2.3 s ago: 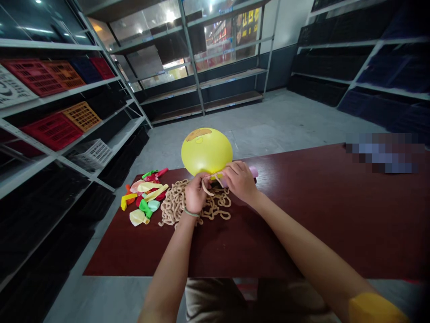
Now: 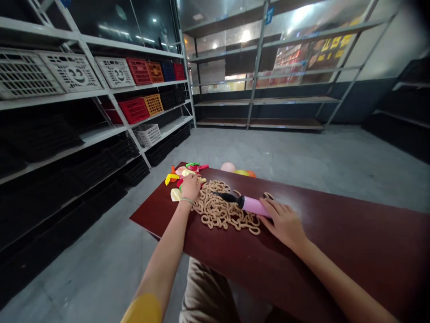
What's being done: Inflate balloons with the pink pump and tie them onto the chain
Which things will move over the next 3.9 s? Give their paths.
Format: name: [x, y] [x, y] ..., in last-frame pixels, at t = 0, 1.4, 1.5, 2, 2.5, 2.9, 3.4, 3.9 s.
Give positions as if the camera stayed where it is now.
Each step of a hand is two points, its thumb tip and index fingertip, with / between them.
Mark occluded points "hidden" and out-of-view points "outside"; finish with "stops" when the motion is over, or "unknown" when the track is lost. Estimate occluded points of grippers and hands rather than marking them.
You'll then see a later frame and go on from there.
pink hand pump with black nozzle: [251, 205] [265, 196] [260, 199] [260, 200] [259, 200] [258, 198] [256, 199] [263, 199]
uninflated pale yellow balloon: [201, 180] [225, 175] [223, 176] [223, 171] [226, 174] [227, 174] [222, 173] [233, 169]
left hand: [200, 182]/[200, 177] [225, 174]/[223, 172] [222, 174]/[221, 170] [222, 172]/[220, 168] [230, 174]/[225, 167] [238, 177]/[218, 167] [227, 173]/[234, 174] [242, 165]/[245, 172]
right hand: [261, 214]/[260, 200] [273, 208]/[274, 195] [269, 210]/[271, 197] [268, 210]/[271, 197] [267, 210]/[269, 196] [266, 209]/[268, 195] [264, 210]/[265, 195] [266, 209]/[270, 195]

